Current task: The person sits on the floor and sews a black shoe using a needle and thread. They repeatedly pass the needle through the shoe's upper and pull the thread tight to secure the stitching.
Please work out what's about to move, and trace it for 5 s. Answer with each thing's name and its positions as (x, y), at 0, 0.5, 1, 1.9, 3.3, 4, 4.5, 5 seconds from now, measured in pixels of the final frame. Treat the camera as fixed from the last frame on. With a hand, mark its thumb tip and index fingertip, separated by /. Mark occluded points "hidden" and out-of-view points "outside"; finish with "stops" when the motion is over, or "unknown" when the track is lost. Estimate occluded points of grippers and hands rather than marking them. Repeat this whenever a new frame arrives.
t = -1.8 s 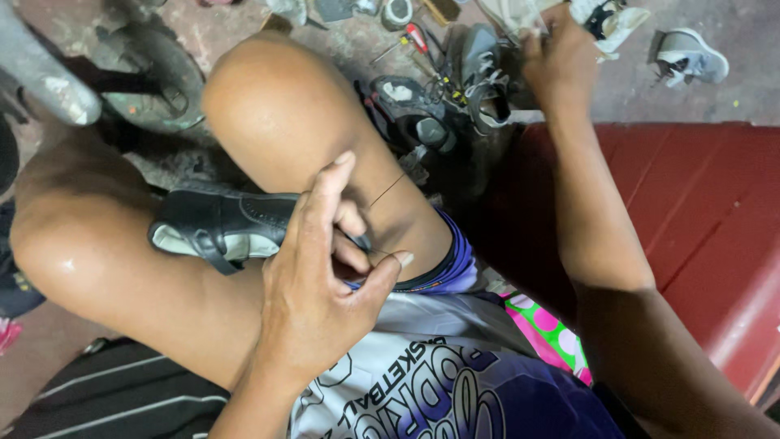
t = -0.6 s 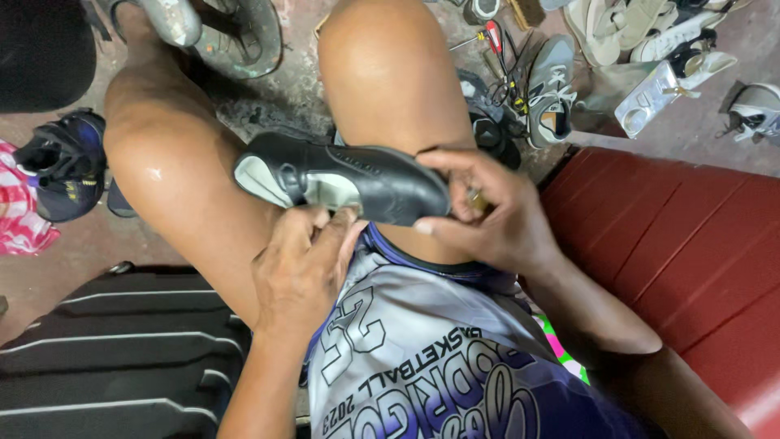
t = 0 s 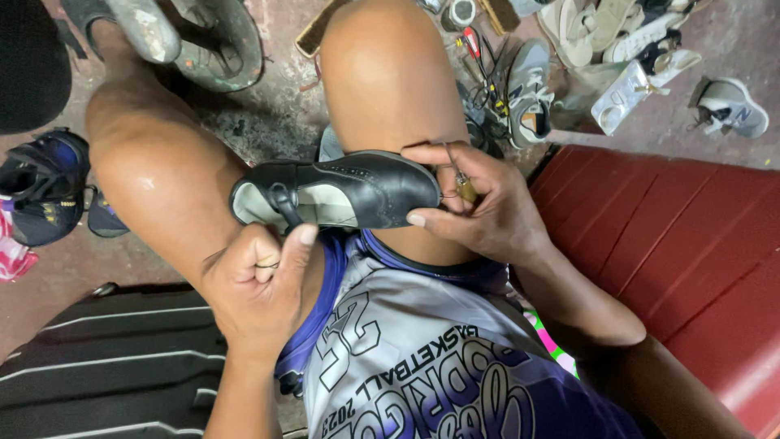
black leather strap shoe: (338, 191) (343, 195) (342, 188) (343, 180) (340, 187) (338, 196) (330, 196) (305, 178)
wooden-handled stitching awl: (462, 180) (468, 185) (463, 187) (456, 188) (484, 128) (433, 190) (397, 234) (417, 225)
black sewing thread: (266, 265) (187, 234) (181, 220) (189, 190) (199, 197) (218, 220) (216, 217) (208, 215)
left hand: (306, 231)/(265, 281) (9, 260)/(22, 288) (346, 212)/(325, 223) (306, 221)/(280, 269) (335, 236)/(321, 213) (343, 231)/(321, 159) (347, 243)/(322, 174) (372, 234)/(331, 180)
right hand: (416, 224)/(410, 159) (418, 210)/(417, 153) (415, 213)/(413, 152) (405, 233)/(417, 149) (481, 137)/(470, 165) (485, 172)/(464, 151) (422, 242)/(394, 223) (444, 229)/(418, 207)

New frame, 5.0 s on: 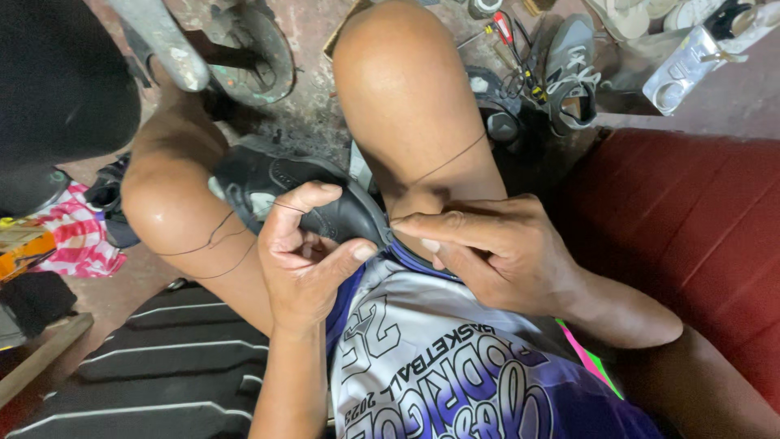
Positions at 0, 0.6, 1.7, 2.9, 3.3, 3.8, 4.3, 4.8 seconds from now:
black leather strap shoe: (305, 195) (311, 183) (337, 201) (332, 196) (331, 198) (337, 190) (319, 196) (318, 192)
wooden-handled stitching awl: (408, 235) (437, 210) (463, 192) (482, 185) (486, 183) (492, 179) (475, 199) (421, 205)
black sewing thread: (219, 238) (228, 225) (242, 267) (242, 261) (237, 262) (247, 252) (440, 156) (448, 160)
left hand: (371, 244)/(332, 194) (414, 215)/(392, 184) (200, 309)/(203, 314) (339, 242)/(332, 233) (342, 248)/(339, 227) (310, 282)/(314, 275) (341, 218)/(348, 213) (356, 222)/(371, 229)
right hand: (438, 237)/(407, 218) (457, 215)/(430, 198) (465, 200)/(461, 196) (479, 197)/(468, 189) (477, 195)/(466, 188) (481, 195)/(468, 186) (459, 205)/(445, 190) (433, 212)/(420, 203)

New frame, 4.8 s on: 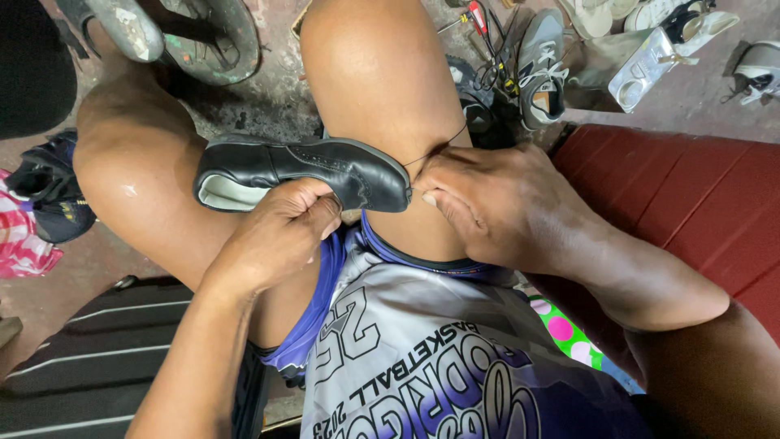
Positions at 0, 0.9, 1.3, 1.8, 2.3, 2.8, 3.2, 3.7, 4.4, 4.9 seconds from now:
black leather strap shoe: (305, 171) (302, 168) (307, 175) (304, 172) (309, 175) (309, 169) (364, 162) (336, 159) (309, 181) (303, 185)
wooden-handled stitching awl: (420, 187) (416, 197) (429, 192) (445, 185) (458, 192) (473, 200) (453, 200) (542, 152) (547, 149) hidden
black sewing thread: (441, 143) (436, 144) (435, 144) (432, 142) (426, 186) (429, 141) (382, 192) (464, 177) (491, 171) (423, 204)
left hand: (343, 206)/(359, 214) (346, 203)/(353, 217) (337, 209)/(334, 218) (327, 199)/(333, 193) (343, 226)/(322, 200) (432, 193)/(430, 184) (357, 182)/(348, 148) (423, 193)/(439, 124) (449, 237)/(484, 158) (462, 250)/(451, 130)
right hand: (433, 194)/(419, 184) (413, 204)/(417, 191) (442, 201)/(442, 186) (424, 197)/(481, 184) (473, 172)/(531, 166) (455, 239)/(464, 193) (412, 219)/(414, 187) (513, 163)/(504, 172) (519, 159)/(510, 159) (443, 215)/(439, 200)

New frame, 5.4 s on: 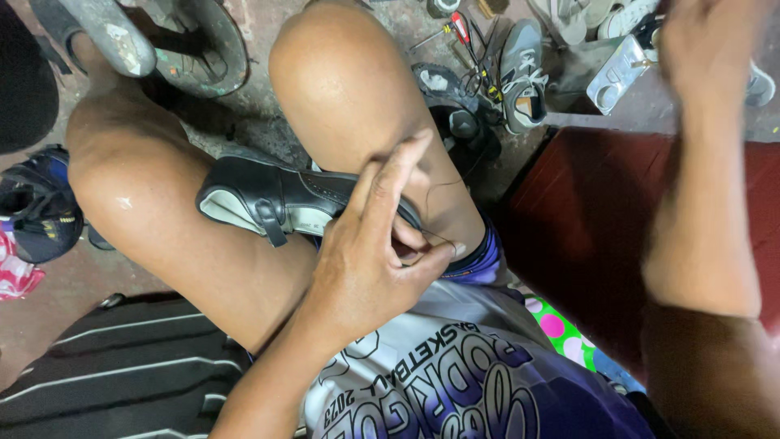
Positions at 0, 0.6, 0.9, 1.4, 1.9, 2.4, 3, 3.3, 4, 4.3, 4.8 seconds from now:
black leather strap shoe: (305, 199) (306, 200) (306, 206) (318, 206) (318, 187) (318, 185) (314, 187) (312, 186) (317, 176) (309, 182) (308, 173)
wooden-handled stitching awl: hidden (493, 241) (478, 236) (454, 228) (458, 177) (457, 162) (447, 171) (441, 166) (435, 174) (487, 195) (434, 162)
black sewing thread: (436, 207) (445, 183) (440, 197) (456, 172) hidden hidden (192, 261) (180, 265) (170, 249) stops
left hand: (451, 253)/(418, 129) (450, 240)/(410, 117) (448, 242)/(409, 117) (306, 268)/(290, 248) (319, 245)/(308, 240) (334, 230)/(322, 219) (100, 275)/(101, 333) (125, 281)/(118, 304) (312, 214)/(277, 236) (301, 207)/(263, 243) (273, 225)/(260, 249)
right hand: (648, 19)/(634, 26) (462, 226)/(445, 203) (483, 224)/(460, 196) (420, 273)/(421, 196) (409, 204)/(403, 142) (406, 197)/(398, 136) (397, 195)/(387, 138) (397, 197)/(385, 140) (400, 215)/(389, 124) (461, 246)/(442, 122) (380, 223)/(384, 131)

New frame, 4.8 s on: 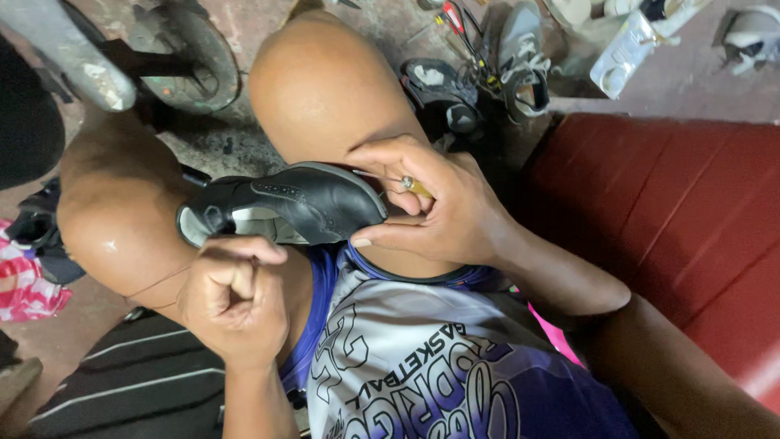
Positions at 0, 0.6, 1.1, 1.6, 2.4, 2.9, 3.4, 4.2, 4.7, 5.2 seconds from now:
black leather strap shoe: (286, 205) (290, 213) (296, 230) (314, 228) (284, 227) (281, 208) (292, 191) (236, 222) (229, 211) (241, 201)
wooden-handled stitching awl: (409, 184) (402, 193) (426, 179) hidden hidden hidden hidden (318, 282) (328, 269) (384, 233)
black sewing thread: (156, 290) (153, 306) (169, 326) (255, 275) (379, 202) (390, 228) (401, 224) (419, 219) (423, 210) (291, 215)
left hand: (262, 254)/(250, 278) (304, 238)/(271, 255) (368, 266)/(324, 199) (343, 247)/(316, 178) (264, 251)/(266, 178) (258, 242)/(266, 159) (275, 236)/(264, 155) (275, 294)/(245, 213) (303, 280)/(262, 211) (368, 239)/(331, 195)
right hand: (362, 246)/(358, 159) (356, 224)/(355, 180) (386, 206)/(386, 165) (404, 182)/(384, 144) (419, 189)/(407, 169) (475, 208)/(440, 178) (461, 208)/(457, 202) (354, 292)/(312, 277) (375, 284)/(331, 265) (420, 240)/(384, 223)

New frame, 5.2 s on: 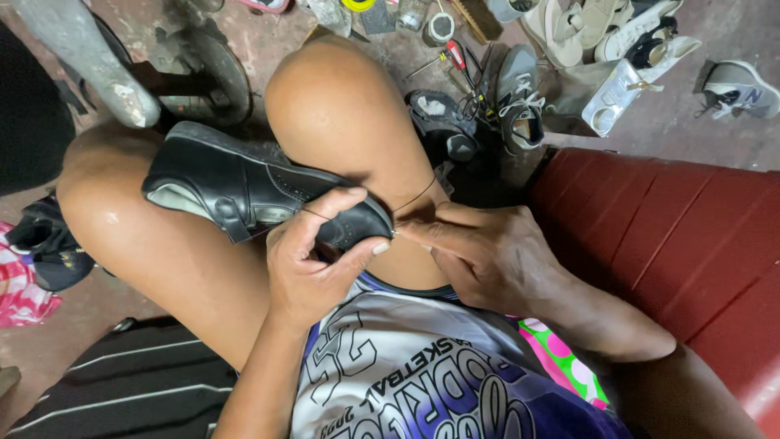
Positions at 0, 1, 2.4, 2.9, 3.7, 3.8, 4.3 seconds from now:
black leather strap shoe: (268, 195) (280, 195) (298, 206) (305, 214) (330, 214) (325, 213) (310, 214)
wooden-handled stitching awl: (402, 233) (442, 216) (457, 207) (464, 199) (442, 205) (439, 206) (429, 219)
black sewing thread: (311, 213) (409, 175) (429, 180) (428, 179) hidden hidden hidden
left hand: (384, 239)/(354, 194) (317, 257)/(318, 247) (316, 245)/(305, 231) (275, 304)/(283, 305) (263, 311)/(276, 307) (280, 274)/(297, 271) (329, 239)/(335, 239)
right hand: (435, 242)/(403, 223) (423, 222)/(418, 214) (438, 218)/(419, 210) (452, 212)/(432, 205) (467, 209)/(446, 203) (465, 210)/(445, 205) (454, 225)/(433, 212)

